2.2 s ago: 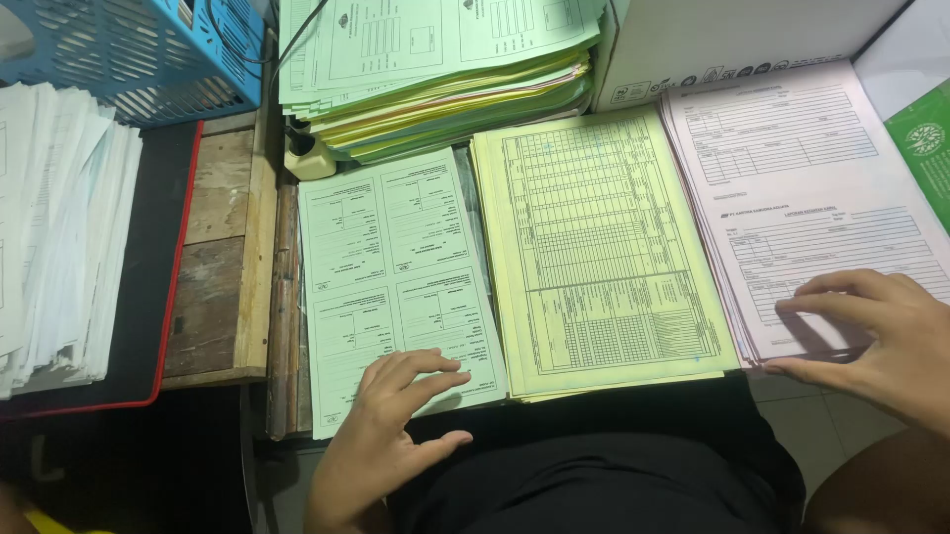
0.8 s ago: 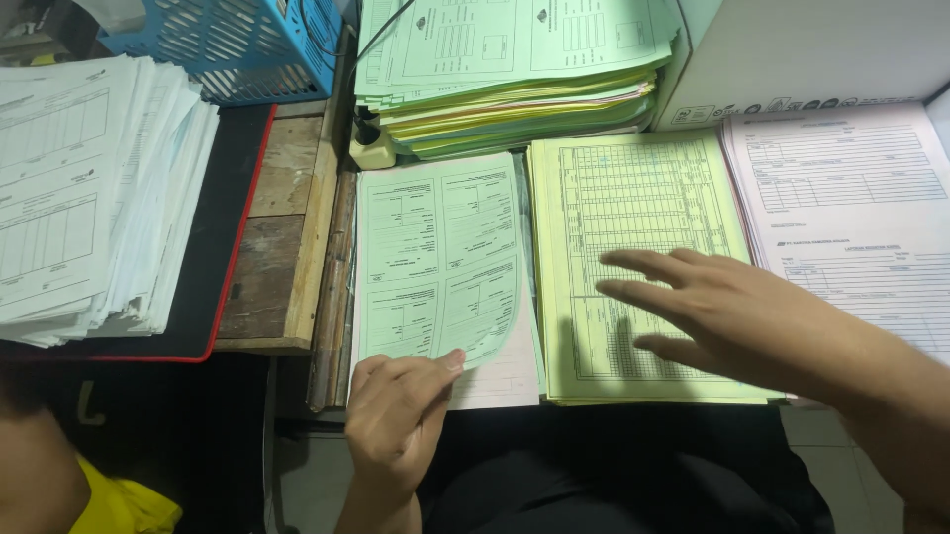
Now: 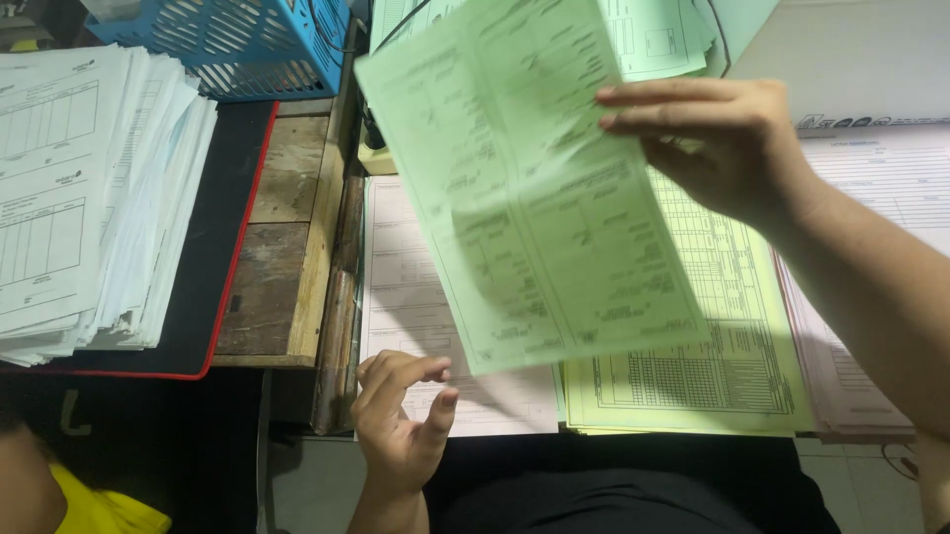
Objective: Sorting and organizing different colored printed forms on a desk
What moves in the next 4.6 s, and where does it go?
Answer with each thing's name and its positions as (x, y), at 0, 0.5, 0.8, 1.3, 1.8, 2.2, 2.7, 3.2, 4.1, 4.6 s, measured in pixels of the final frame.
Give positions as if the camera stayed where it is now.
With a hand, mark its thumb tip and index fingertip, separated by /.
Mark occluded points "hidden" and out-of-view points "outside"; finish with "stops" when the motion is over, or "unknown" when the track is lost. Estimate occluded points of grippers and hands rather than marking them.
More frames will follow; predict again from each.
green four-panel form: (527, 185) (561, 49) (557, 40) (542, 42) stops
pink form with faint print: (416, 304) (416, 304) (416, 304) (416, 304) (416, 304) (466, 300) (485, 314) (605, 392) outside outside
left hand: (454, 390)/(449, 370) (482, 359)/(477, 362) (483, 356)/(477, 359) (510, 385)/(489, 362) (528, 448)/(519, 366) (492, 406)/(495, 388) (512, 419)/(531, 405) (593, 526)/(606, 520) (508, 414)/(503, 373) (517, 465)/(528, 399)
right hand: (622, 130)/(606, 128) (632, 45)/(630, 78) (594, 55)/(607, 89) (605, 217)/(605, 120) (724, 435)/(683, 366) (712, 410)/(701, 365) (703, 424)/(696, 376) (646, 383)/(632, 373) outside (893, 392)/(882, 380)

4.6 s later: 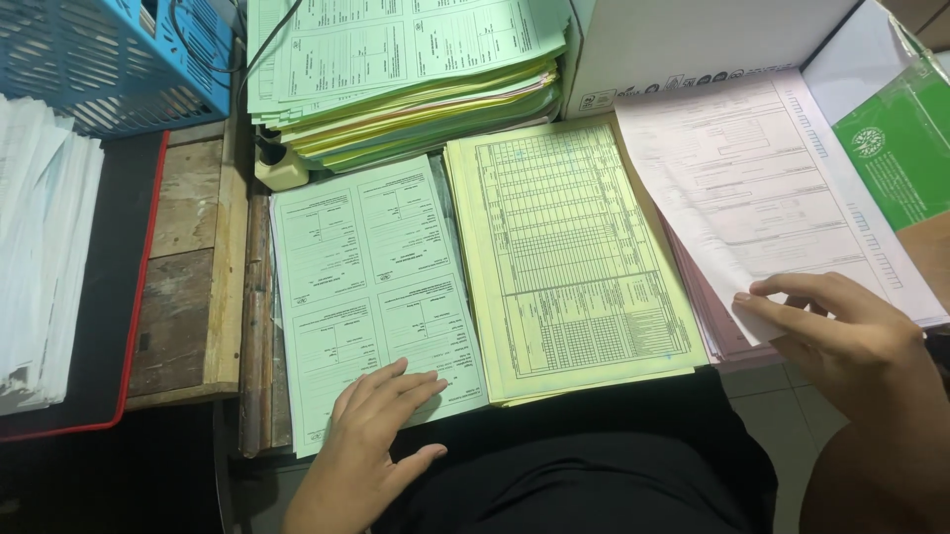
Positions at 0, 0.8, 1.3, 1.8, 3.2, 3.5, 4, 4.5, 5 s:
pink form with faint print: (764, 200) (652, 204) stops
green four-panel form: (374, 297) (361, 290) (395, 312) (480, 291) (444, 69) (427, 65) (414, 16) (416, 21) (425, 35)
left hand: (444, 447)/(446, 382) (379, 410)/(382, 387) (416, 467)/(426, 477) (383, 531)/(395, 456) (396, 352)/(403, 364) (397, 352)/(401, 363) (390, 352)/(396, 362) (392, 350)/(396, 364) (403, 357)/(404, 357)
right hand: (760, 315)/(746, 305) (722, 350)/(720, 290) (540, 354)/(507, 278) (554, 293)/(508, 280) (465, 143)/(405, 150) (420, 129)/(411, 129) (451, 97)/(420, 73) (481, 44)/(472, 35) (546, 177)/(539, 142)

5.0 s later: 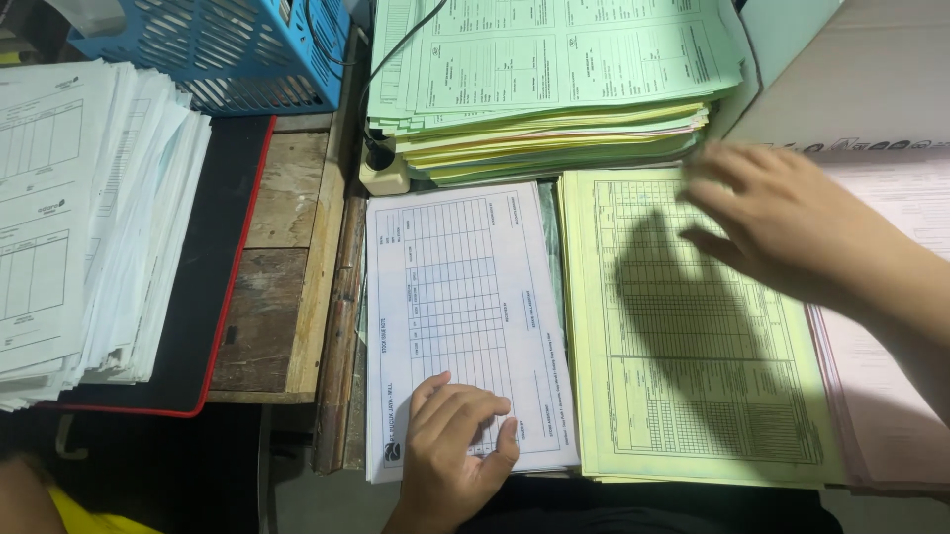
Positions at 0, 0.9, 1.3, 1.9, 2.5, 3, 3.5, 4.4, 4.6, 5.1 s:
pale pink form with blue table: (465, 323) (459, 322) (458, 317) (535, 358) (564, 339) (822, 361) (928, 322) outside (935, 317) (935, 317)
left hand: (511, 421)/(507, 418) (495, 456)/(483, 402) (474, 438)/(469, 412) (634, 529)/(651, 511) (617, 508)/(627, 476) (583, 495)/(573, 439) (572, 477)/(570, 422) (555, 489)/(562, 436) (537, 471)/(552, 427) (531, 464)/(512, 431)
right hand: (687, 239)/(682, 197) (740, 439)/(752, 448) (736, 442)/(735, 446) (706, 478)/(658, 395) (715, 476)/(705, 459) outside outside (896, 397)/(895, 342) (895, 401)/(894, 345) outside/(734, 511)

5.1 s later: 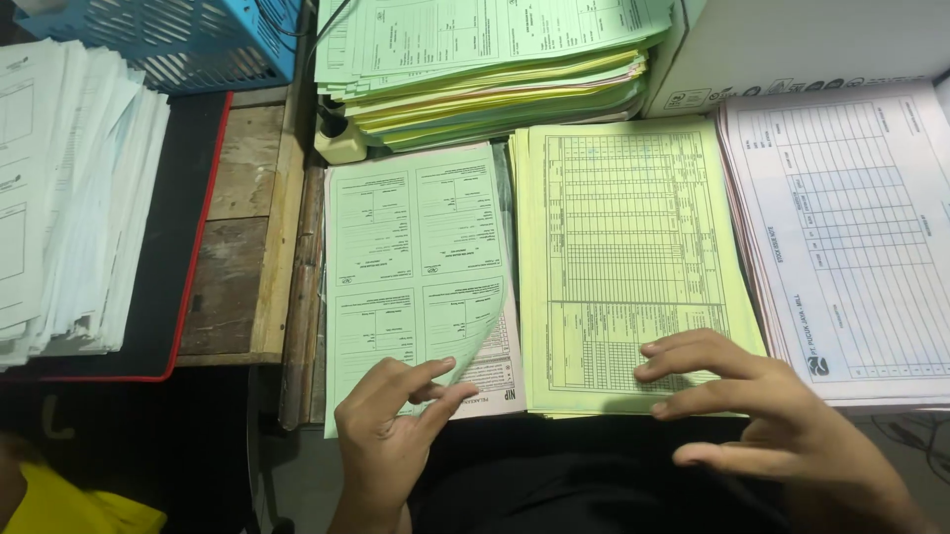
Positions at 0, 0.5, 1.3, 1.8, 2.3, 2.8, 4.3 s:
green four-panel form: (416, 285) (424, 301) (532, 70) (510, 105) (512, 88) (506, 78) (494, 12)
left hand: (471, 394)/(449, 361) (472, 496)/(500, 427) (426, 345)/(396, 324) (441, 332)/(431, 318) (446, 336)/(434, 322) (450, 336)/(437, 324) (461, 346)/(449, 338)
right hand: (679, 460)/(653, 419) (570, 372)/(527, 332) (637, 34)/(643, 29) (554, 86)/(558, 83) (581, 24)/(581, 39) (557, 129)/(562, 140) (527, 179)/(482, 109)

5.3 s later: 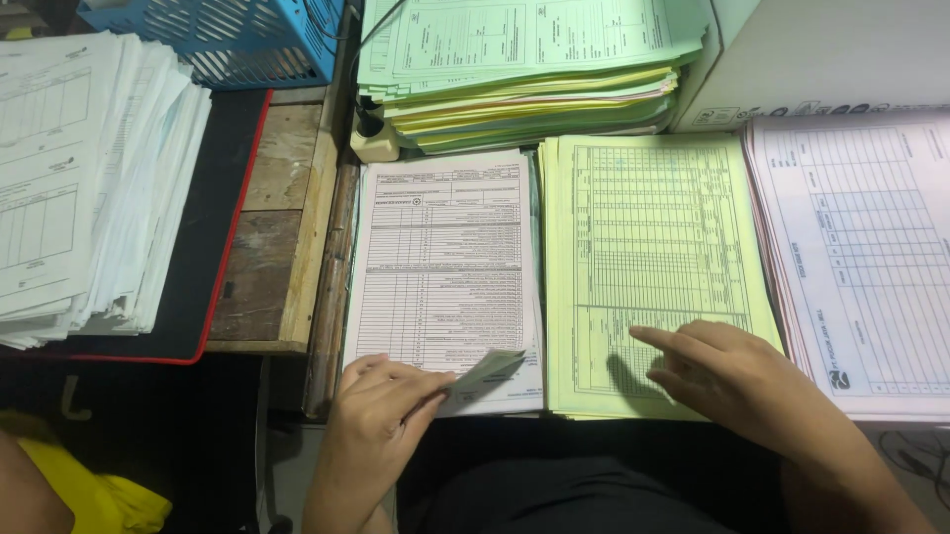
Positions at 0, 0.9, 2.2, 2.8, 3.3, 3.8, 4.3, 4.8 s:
pink checklist form: (442, 274) (456, 276) (609, 325) (475, 316) (473, 305) (500, 329) (599, 297) (828, 259)
left hand: (441, 394)/(454, 378) (454, 378)/(455, 363) outside/(635, 514) (628, 474)/(637, 428) (537, 379)/(529, 352) (565, 399)/(574, 382) (564, 413)/(558, 388) (526, 369)/(516, 316)
right hand: (657, 381)/(634, 335) (640, 357)/(632, 336) (661, 430)/(680, 423) (688, 376)/(681, 349) (679, 376)/(657, 364) (604, 408)/(587, 370) (733, 382)/(695, 341) (949, 269)/(939, 207)

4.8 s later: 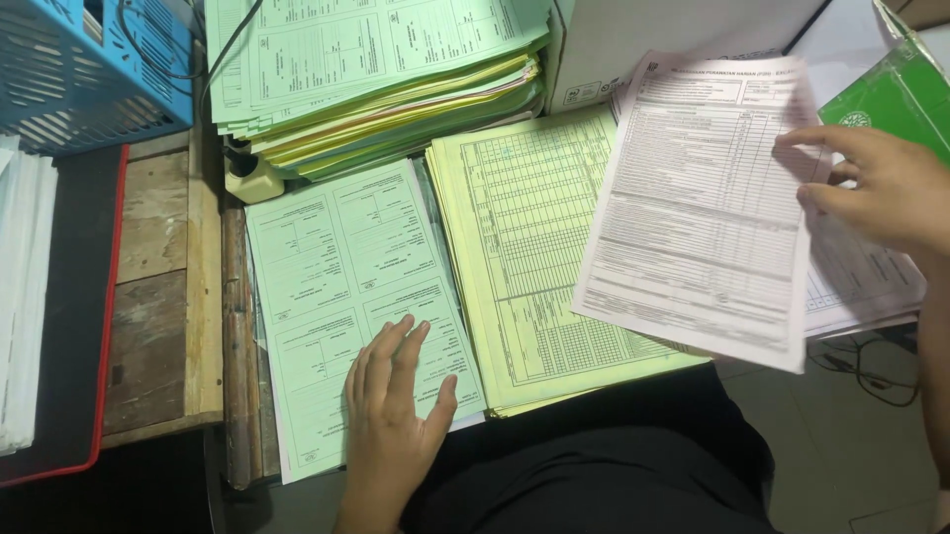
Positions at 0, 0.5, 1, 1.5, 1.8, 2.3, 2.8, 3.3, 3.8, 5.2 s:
pink checklist form: (705, 208) (737, 195) stops
green four-panel form: (359, 304) (359, 304) (353, 301) (324, 320) (308, 338) (299, 330) (287, 367) (408, 246) (409, 39) (383, 44)
pale pink form with blue band: hidden hidden (445, 397) (445, 397) (445, 397) (445, 397) (445, 397) (445, 397) (445, 397) (348, 308)
left hand: (450, 379)/(426, 330) (457, 380)/(440, 336) (427, 437)/(432, 393) (409, 427)/(375, 388) (435, 437)/(393, 366) (374, 415)/(361, 399) outside/(449, 478) (392, 470)/(387, 444) (415, 363)/(398, 333) (384, 427)/(390, 387)
right hand: (802, 196)/(784, 142) (669, 319)/(636, 261) (654, 342)/(633, 286) (627, 370)/(590, 317) (585, 382)/(550, 332) (565, 400)/(523, 352) (533, 325)/(480, 288) (490, 222)/(470, 209) (468, 77)/(460, 83) (624, 367)/(571, 297)

